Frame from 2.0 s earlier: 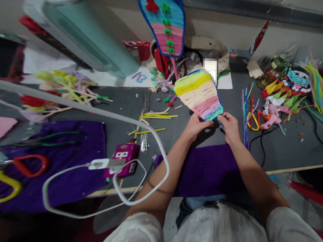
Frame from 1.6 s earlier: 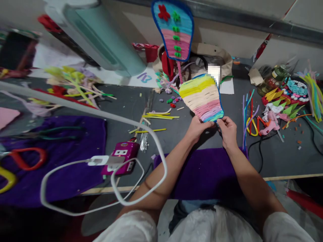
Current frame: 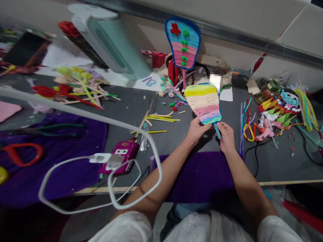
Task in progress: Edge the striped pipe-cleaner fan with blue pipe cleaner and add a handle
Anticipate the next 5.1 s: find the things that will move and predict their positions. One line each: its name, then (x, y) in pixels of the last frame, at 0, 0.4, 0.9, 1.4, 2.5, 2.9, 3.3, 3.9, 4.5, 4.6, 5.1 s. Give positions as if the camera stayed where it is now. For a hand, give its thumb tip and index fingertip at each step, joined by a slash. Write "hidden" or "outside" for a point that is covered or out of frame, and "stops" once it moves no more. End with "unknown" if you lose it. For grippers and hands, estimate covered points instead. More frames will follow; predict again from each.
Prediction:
striped pipe-cleaner fan with yellow top: (204, 104) (205, 105) (204, 104) (205, 104) (205, 101) (204, 101) (202, 100) (197, 101) (193, 98) (192, 98) (190, 99)
right hand: (217, 123)/(217, 126) (216, 124)/(218, 129) (215, 125)/(216, 127) (216, 126)/(217, 129) (216, 125)/(218, 129) (216, 125)/(217, 129) (213, 126)/(215, 128) (220, 123)/(220, 123) (266, 129)/(265, 128) (262, 134)/(260, 133) (273, 140)/(271, 141)

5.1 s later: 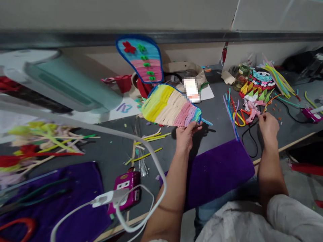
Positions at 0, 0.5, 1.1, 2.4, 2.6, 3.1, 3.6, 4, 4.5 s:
striped pipe-cleaner fan with yellow top: (170, 108) (173, 108) (183, 110) (184, 111) (186, 111) (186, 112) (185, 111) (175, 110) (173, 110)
pink hot glue gun: (253, 112) (252, 111) (254, 99) (201, 93) (201, 93) (205, 97) (206, 100) (202, 98) (198, 102)
left hand: (198, 120)/(196, 122) (200, 122)/(199, 124) (201, 124)/(201, 125) (200, 125)/(202, 128) (202, 126)/(203, 128) (203, 125)/(204, 129) (202, 124)/(203, 127) (194, 123)/(195, 126) (193, 123)/(194, 124)
right hand: (260, 116)/(259, 118) (249, 115)/(251, 118) (255, 107)/(257, 106) (209, 116)/(210, 118) (208, 116)/(211, 118) (210, 119)/(211, 118) (209, 118)/(212, 118) (214, 120)/(215, 121) (211, 123)/(211, 124)

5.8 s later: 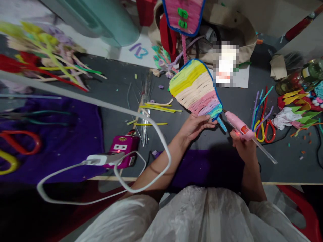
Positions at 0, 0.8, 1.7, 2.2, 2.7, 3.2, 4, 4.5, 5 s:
pink hot glue gun: (239, 126) (237, 127) (235, 127) (234, 127) (233, 128) (234, 128) (232, 128) (231, 129) (229, 130)
right hand: (231, 133)/(230, 134) (230, 134)/(232, 139) (228, 134)/(230, 139) (227, 135)/(231, 139) (227, 136)/(230, 139) (227, 135)/(230, 137) (226, 136)/(228, 136) (225, 136)/(226, 134) (224, 137)/(227, 138)

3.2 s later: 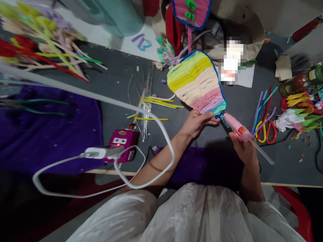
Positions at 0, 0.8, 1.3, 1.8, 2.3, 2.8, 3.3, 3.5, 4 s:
pink hot glue gun: (238, 127) (236, 128) (235, 129) (233, 129) (232, 129) (231, 130) (231, 130) (231, 130) (245, 125)

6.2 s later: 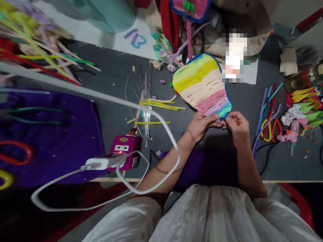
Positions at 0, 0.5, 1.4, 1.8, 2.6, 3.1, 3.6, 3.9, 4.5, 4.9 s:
striped pipe-cleaner fan with yellow top: (203, 87) (205, 84) (205, 88) (203, 88) (204, 95) stops
left hand: (222, 116)/(219, 117) (224, 118)/(221, 119) (225, 122)/(221, 117) (222, 120)/(219, 115) (216, 120)/(212, 122) (215, 121)/(217, 120) (214, 121)/(217, 121) stops
right hand: (225, 117)/(227, 118) (226, 117)/(228, 120) (226, 118)/(229, 119) (226, 120)/(225, 118) (226, 120)/(221, 118) (225, 120)/(219, 118) stops

